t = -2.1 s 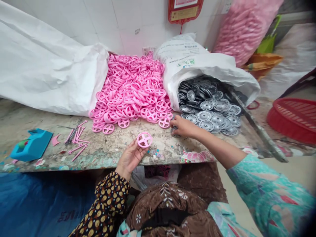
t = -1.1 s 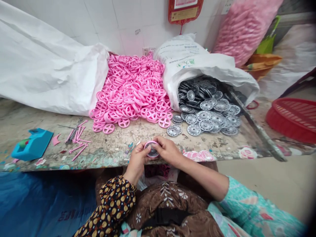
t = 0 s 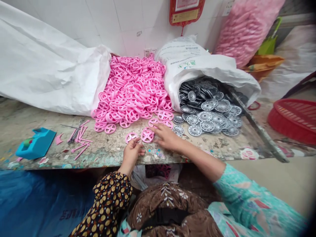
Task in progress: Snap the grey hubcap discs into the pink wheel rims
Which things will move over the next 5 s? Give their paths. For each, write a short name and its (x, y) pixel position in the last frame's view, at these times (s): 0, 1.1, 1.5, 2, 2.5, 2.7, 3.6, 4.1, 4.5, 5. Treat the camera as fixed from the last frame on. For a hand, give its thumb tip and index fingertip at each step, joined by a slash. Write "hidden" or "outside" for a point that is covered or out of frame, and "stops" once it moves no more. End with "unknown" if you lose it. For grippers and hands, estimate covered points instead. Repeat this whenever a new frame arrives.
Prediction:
pink wheel rim: (147, 135) (152, 139) (154, 144) (157, 173) hidden hidden hidden hidden hidden hidden
grey hubcap disc: hidden (167, 134) (155, 146) (159, 175) hidden hidden hidden hidden hidden hidden
pink wheel rim: (131, 138) (131, 138) (131, 138) (131, 138) (130, 132) (145, 144) (150, 150) (156, 153) (159, 162) (158, 160)
grey hubcap disc: (178, 131) (178, 131) (178, 131) (178, 131) (176, 133) (181, 129) (151, 149) (156, 155) (158, 164) (157, 161)
left hand: (143, 142)/(140, 139) (150, 139)/(149, 137) (154, 144)/(152, 142) (136, 139)/(134, 136) (133, 132)/(129, 128) (142, 146)/(145, 139) (153, 155)/(148, 143) (155, 156)/(153, 153) (157, 162)/(154, 158) (152, 156)/(156, 151)
right hand: (155, 139)/(150, 129) (168, 132)/(170, 131) (155, 143)/(154, 140) (160, 171)/(155, 168) (176, 136)/(176, 130) (182, 129)/(179, 124) (153, 145)/(151, 142) (157, 151)/(156, 150) (158, 158)/(160, 155) (157, 156)/(155, 149)

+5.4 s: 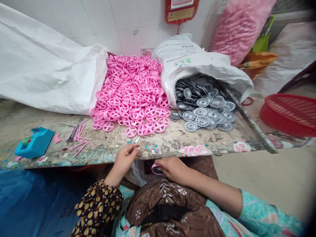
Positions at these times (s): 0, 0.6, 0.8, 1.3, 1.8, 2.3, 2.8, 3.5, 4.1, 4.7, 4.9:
pink wheel rim: (131, 132) (131, 130) (131, 132) (151, 143) (154, 152) hidden hidden hidden hidden hidden hidden
grey hubcap disc: (191, 126) (189, 126) (182, 129) (152, 143) (153, 154) hidden hidden hidden hidden hidden hidden
pink wheel rim: hidden hidden hidden (143, 130) (143, 130) (142, 130) (147, 132) (152, 148) hidden hidden hidden
grey hubcap disc: (175, 116) (175, 116) (175, 116) (175, 116) (175, 116) (174, 116) (161, 127) (152, 150) hidden hidden hidden
pink wheel rim: hidden hidden hidden hidden hidden hidden hidden (146, 130) (148, 129) (151, 144) (152, 146)
grey hubcap disc: hidden hidden hidden hidden hidden hidden (175, 120) (175, 120) (174, 119) (152, 143) (152, 148)
left hand: (141, 148)/(142, 147) (133, 134)/(134, 133) (128, 133)/(128, 133) (147, 142)/(147, 140) (151, 146)/(148, 143) (144, 136)/(144, 134) (144, 135)/(142, 135) (153, 147)/(150, 145) (149, 133)/(150, 129) (149, 141)/(148, 140) (151, 147)/(149, 145)
right hand: (160, 167)/(155, 165) (187, 128)/(188, 123) (179, 128)/(180, 124) (153, 141)/(154, 135) (154, 153)/(153, 150) (176, 118)/(174, 117) (163, 125)/(162, 125) (153, 149)/(153, 147) (172, 121)/(173, 118) (154, 141)/(151, 137) (154, 147)/(152, 140)

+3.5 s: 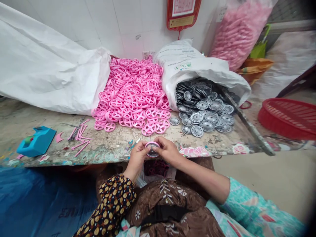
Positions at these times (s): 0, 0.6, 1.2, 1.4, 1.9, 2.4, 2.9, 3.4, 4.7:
pink wheel rim: (147, 130) (148, 130) (151, 144) (153, 146) (154, 166) hidden hidden hidden hidden
grey hubcap disc: (174, 121) (174, 120) (152, 143) (153, 148) (154, 168) hidden hidden hidden hidden
pink wheel rim: hidden hidden (148, 130) (148, 130) (148, 130) (148, 132) (146, 137) (146, 139) hidden
grey hubcap disc: (197, 131) (197, 131) (197, 131) (197, 131) (197, 131) (196, 131) (154, 132) (145, 141) hidden
grey hubcap disc: hidden hidden hidden hidden hidden hidden (188, 129) (188, 129) (180, 133)
left hand: (153, 147)/(150, 145) (150, 134)/(150, 130) (150, 141)/(149, 140) (151, 147)/(149, 145) (150, 150)/(149, 147) (148, 137)/(148, 138) (149, 142)/(142, 133) (147, 145)/(145, 138) (141, 135)/(139, 133)
right hand: (153, 149)/(153, 148) (172, 123)/(173, 120) (154, 142)/(151, 137) (155, 147)/(152, 140) (156, 171)/(152, 164) (194, 135)/(194, 129) (155, 130)/(154, 128) (147, 140)/(145, 138) (178, 134)/(182, 126)

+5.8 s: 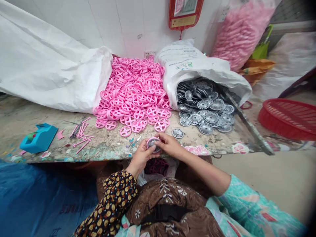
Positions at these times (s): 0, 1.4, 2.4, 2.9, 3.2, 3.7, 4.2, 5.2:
pink wheel rim: (125, 131) (125, 130) (153, 145) (154, 153) (156, 162) hidden hidden hidden
grey hubcap disc: (178, 133) (182, 133) (156, 143) (154, 156) (156, 163) hidden hidden hidden
pink wheel rim: hidden hidden (161, 127) (161, 127) (161, 127) (157, 129) (149, 149) (150, 151)
grey hubcap disc: hidden hidden (186, 122) (186, 122) (186, 122) (186, 122) (185, 122) (151, 152)
left hand: (155, 145)/(154, 141) (126, 135)/(127, 135) (147, 144)/(146, 144) (152, 150)/(148, 150) (152, 153)/(147, 149) (146, 152)/(144, 146) (147, 148)/(146, 148) (151, 148)/(150, 148)
right hand: (155, 143)/(155, 140) (181, 133)/(178, 132) (159, 139)/(163, 140) (153, 151)/(153, 150) (155, 160)/(153, 155) (156, 135)/(155, 136) (182, 123)/(182, 121) (152, 147)/(150, 147)

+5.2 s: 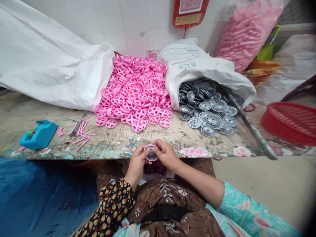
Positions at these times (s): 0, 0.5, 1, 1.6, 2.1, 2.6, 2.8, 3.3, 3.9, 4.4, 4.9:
pink wheel rim: (137, 127) (137, 127) (138, 127) (142, 133) (145, 143) (146, 146) (148, 145) (149, 153) (150, 170) hidden hidden
grey hubcap disc: hidden hidden hidden (165, 138) (154, 137) (146, 146) (148, 148) (149, 153) hidden hidden hidden
grey hubcap disc: hidden hidden hidden hidden hidden (162, 132) (162, 132) (162, 132) (161, 130) (163, 124) (141, 129)
left hand: (151, 149)/(151, 148) (141, 148)/(141, 146) (138, 132)/(136, 127) (139, 138)/(140, 136) (147, 148)/(141, 138) (147, 152)/(145, 143) (148, 151)/(148, 146) (155, 158)/(149, 149) (140, 141)/(141, 139) (142, 129)/(137, 123) (140, 127)/(139, 126)
right hand: (152, 147)/(151, 147) (195, 130)/(197, 121) (181, 122)/(187, 114) (167, 140)/(165, 133) (155, 134)/(158, 134) (148, 147)/(147, 142) (150, 147)/(149, 144) (150, 150)/(151, 148) (158, 141)/(155, 138) (165, 128)/(159, 124) (144, 127)/(144, 123)

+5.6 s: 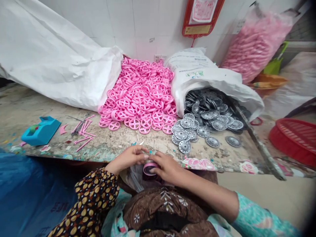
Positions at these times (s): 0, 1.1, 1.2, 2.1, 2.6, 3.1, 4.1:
pink wheel rim: (144, 129) (153, 136) (153, 138) hidden hidden hidden hidden
pink wheel rim: hidden hidden hidden (145, 129) (147, 141) (151, 145) hidden
grey hubcap disc: hidden hidden hidden (176, 137) (151, 137) (150, 147) hidden
left hand: (149, 156)/(149, 154) (151, 131)/(153, 130) (151, 132)/(153, 131) (146, 134)/(146, 131) (147, 145)/(143, 137) (150, 152)/(150, 143) (132, 131)/(131, 127)
right hand: (152, 168)/(147, 160) (154, 131)/(156, 128) (154, 134)/(155, 127) (176, 136)/(178, 133) (153, 133)/(152, 132) (151, 146)/(150, 144) (181, 148)/(182, 142)

